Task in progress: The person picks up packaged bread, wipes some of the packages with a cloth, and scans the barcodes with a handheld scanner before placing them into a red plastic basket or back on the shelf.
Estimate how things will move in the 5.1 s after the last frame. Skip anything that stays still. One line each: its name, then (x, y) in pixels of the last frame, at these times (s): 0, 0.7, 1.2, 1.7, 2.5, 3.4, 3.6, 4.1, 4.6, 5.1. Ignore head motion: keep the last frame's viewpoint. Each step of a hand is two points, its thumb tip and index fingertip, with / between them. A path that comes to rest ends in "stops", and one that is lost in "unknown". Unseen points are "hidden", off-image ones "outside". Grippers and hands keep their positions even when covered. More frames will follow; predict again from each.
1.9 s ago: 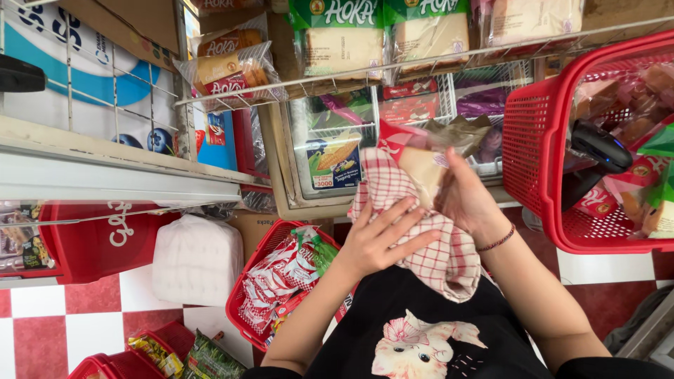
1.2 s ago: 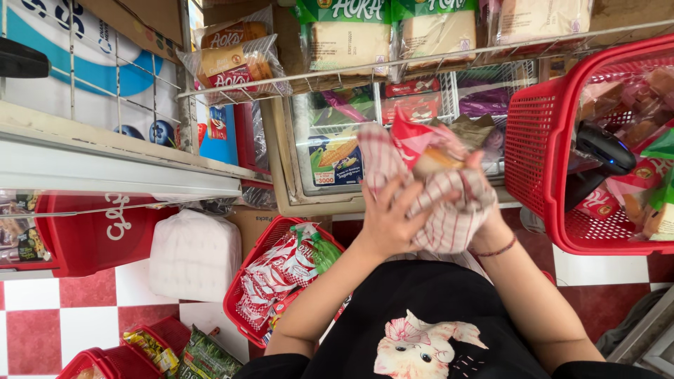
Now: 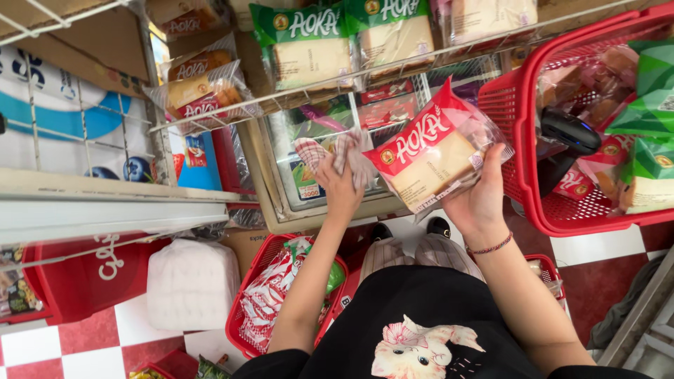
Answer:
red Aoka bread pack: (434, 156) (473, 159) (600, 175) outside outside outside (646, 118) (520, 73) outside outside
black handheld barcode scanner: (566, 140) (566, 140) (566, 140) (537, 141) (600, 208) (539, 162) stops
left hand: (362, 180)/(348, 152) (468, 196)/(445, 141) (528, 166)/(547, 155) (571, 175)/(537, 145) outside/(657, 237) outside (660, 170)/(617, 122) (520, 129)/(502, 83) (490, 9)/outside (483, 14)/outside
right hand: (502, 142)/(449, 126) (456, 246)/(482, 167) (636, 196)/(657, 146) outside outside outside outside (545, 90)/(542, 59) (534, 2)/outside (526, 9)/outside

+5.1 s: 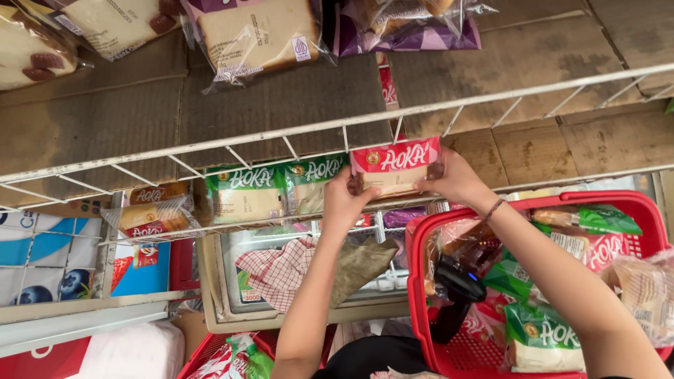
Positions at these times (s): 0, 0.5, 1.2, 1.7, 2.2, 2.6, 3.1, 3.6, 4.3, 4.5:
green Aoka bread pack: (527, 268) (527, 268) (527, 268) (527, 268) (527, 268) (527, 268) (535, 257) (528, 255) (466, 321) (430, 323)
left hand: (379, 191)/(366, 174) (374, 200)/(363, 183) (372, 200)/(362, 193) (371, 203)/(361, 194) (378, 194)/(355, 165) (466, 265)/(465, 243) (560, 324)/(582, 279) (521, 296)/(505, 253) (447, 345)/(450, 307) (403, 321)/(405, 323)
right hand: (416, 187)/(415, 157) (418, 195)/(413, 176) (419, 189)/(424, 178) (417, 190)/(433, 182) (451, 182)/(466, 164) (589, 265)/(625, 253) (569, 285)/(589, 260) (577, 284)/(555, 251) (506, 351)/(497, 306) (468, 350)/(458, 315)

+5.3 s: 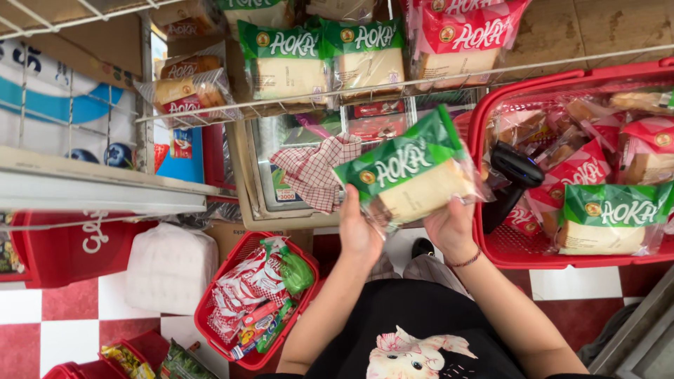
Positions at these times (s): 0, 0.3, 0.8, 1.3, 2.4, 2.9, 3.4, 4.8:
olive green cloth: (400, 165) (400, 165) (389, 165) (398, 169) (341, 154) (357, 193) (357, 143) (392, 147)
green Aoka bread pack: (413, 173) (469, 171) (469, 187) (413, 183) (376, 166) (406, 185) (394, 191) (423, 190)
left hand: (348, 186)/(368, 173) (402, 190)/(400, 151) (383, 168)/(379, 144) (398, 197)/(398, 168) (364, 207)/(349, 181) (363, 229)/(362, 198) (364, 183)/(357, 151) (391, 184)/(389, 159)
right hand: (454, 196)/(460, 142) (519, 184)/(516, 152) (526, 197)/(514, 169) (435, 187)/(411, 174) (422, 157)/(428, 131) (414, 173)/(402, 153) (405, 174)/(380, 163) (472, 172)/(443, 151)

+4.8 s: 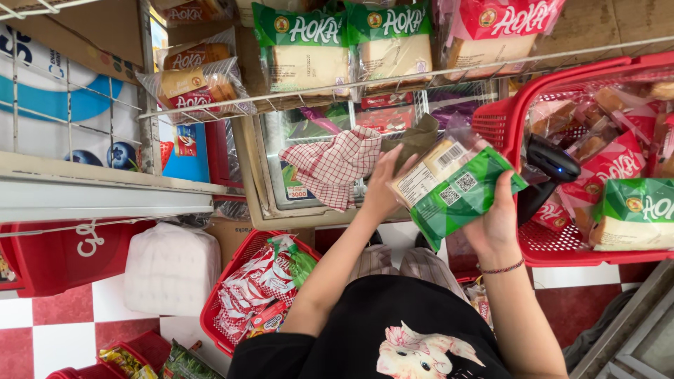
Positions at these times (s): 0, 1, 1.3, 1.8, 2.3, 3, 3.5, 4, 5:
red and white checkered cloth: (333, 165) (396, 209) (375, 191) (381, 210) (323, 206) (385, 226) (375, 186) (367, 173) (352, 159)
green Aoka bread pack: (455, 186) (412, 174) (396, 172) (407, 178) (387, 176) (382, 167) (416, 183) (401, 161) (418, 165)
left hand: (411, 181)/(411, 154) (418, 244)/(392, 182) (388, 210)/(369, 175) (397, 247)/(398, 210) (348, 212)/(331, 182) (386, 248)/(413, 237) (398, 230)/(390, 188) (395, 219)/(385, 173) (395, 192)/(393, 159)
right hand: (512, 168)/(478, 146) (408, 195)/(386, 182) (410, 179)/(387, 160) (426, 171)/(389, 154) (419, 172)/(397, 156) (419, 154)/(395, 147) (423, 171)/(396, 150) (441, 163)/(410, 139) (406, 210)/(428, 165)

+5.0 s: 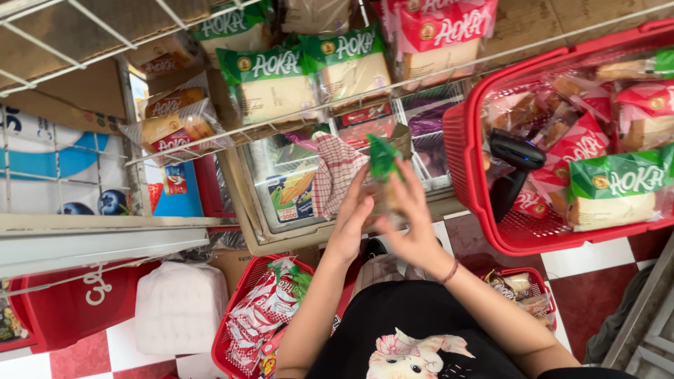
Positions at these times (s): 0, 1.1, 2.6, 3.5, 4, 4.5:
black handheld barcode scanner: (514, 162) (513, 157) (531, 136) stops
green Aoka bread pack: (386, 174) (672, 177) (655, 153) (389, 120) (351, 47) (355, 60)
left hand: (368, 203)/(366, 171) (524, 195)/(496, 168) (587, 190)/(591, 151) (377, 162)/(359, 118) (332, 80)/(310, 53) (325, 91)/(314, 77)
right hand: (379, 219)/(390, 174) outside (644, 185)/outside (405, 147)/(420, 102) (376, 65)/(390, 21) (378, 73)/(391, 45)

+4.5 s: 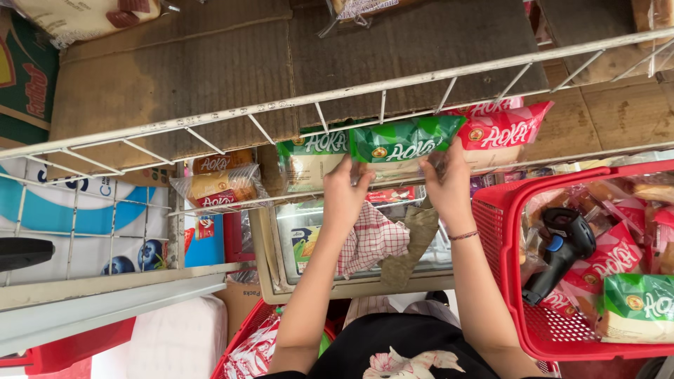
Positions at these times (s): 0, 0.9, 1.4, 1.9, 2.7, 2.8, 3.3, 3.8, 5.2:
olive green cloth: (411, 246) (411, 246) (411, 246) (411, 246) (411, 246) (411, 246) (411, 246) (411, 246) (446, 243)
green Aoka bread pack: (403, 149) (402, 151) (399, 151) (393, 136) stops
green Aoka bread pack: (638, 308) (638, 308) (638, 308) (638, 308) (636, 289) (626, 289) (621, 281) (646, 288) (465, 266)
left hand: (373, 174)/(364, 160) (374, 181)/(367, 175) (375, 174)/(365, 173) (375, 174)/(346, 143) (613, 290)/(592, 273) (609, 289)/(587, 279) (600, 249)/(583, 263) (565, 267)/(578, 269) (468, 304)/(470, 271)
right hand: (423, 162)/(440, 141) (419, 161)/(447, 126) (416, 163)/(448, 130) (422, 170)/(455, 137) outside outside outside outside (485, 261)/(463, 245)

